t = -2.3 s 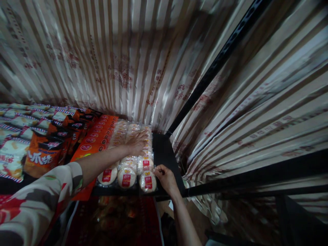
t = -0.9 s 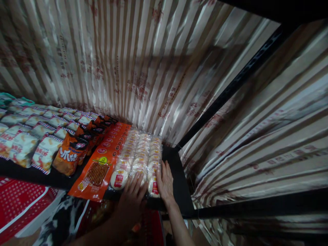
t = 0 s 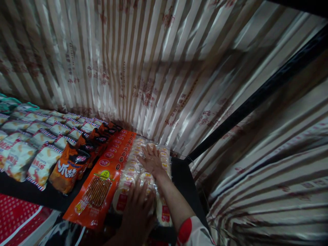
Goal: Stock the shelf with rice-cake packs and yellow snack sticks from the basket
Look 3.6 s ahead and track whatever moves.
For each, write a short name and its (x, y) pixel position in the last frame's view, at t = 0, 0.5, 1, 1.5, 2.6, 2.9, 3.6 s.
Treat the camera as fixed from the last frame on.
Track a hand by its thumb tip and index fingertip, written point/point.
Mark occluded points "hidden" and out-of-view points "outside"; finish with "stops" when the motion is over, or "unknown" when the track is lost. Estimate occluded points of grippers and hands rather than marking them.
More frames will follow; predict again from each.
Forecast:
left hand: (154, 214)/(155, 193) (152, 211)/(153, 191) (151, 212)/(153, 192) (181, 239)/(184, 226) (176, 230)/(175, 213) (168, 227)/(168, 208) (145, 223)/(151, 205)

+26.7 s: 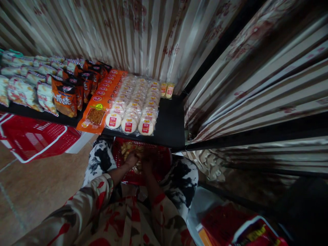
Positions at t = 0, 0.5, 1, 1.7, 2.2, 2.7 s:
yellow snack stick pack: hidden hidden (141, 154) (145, 158) (147, 158) (150, 152)

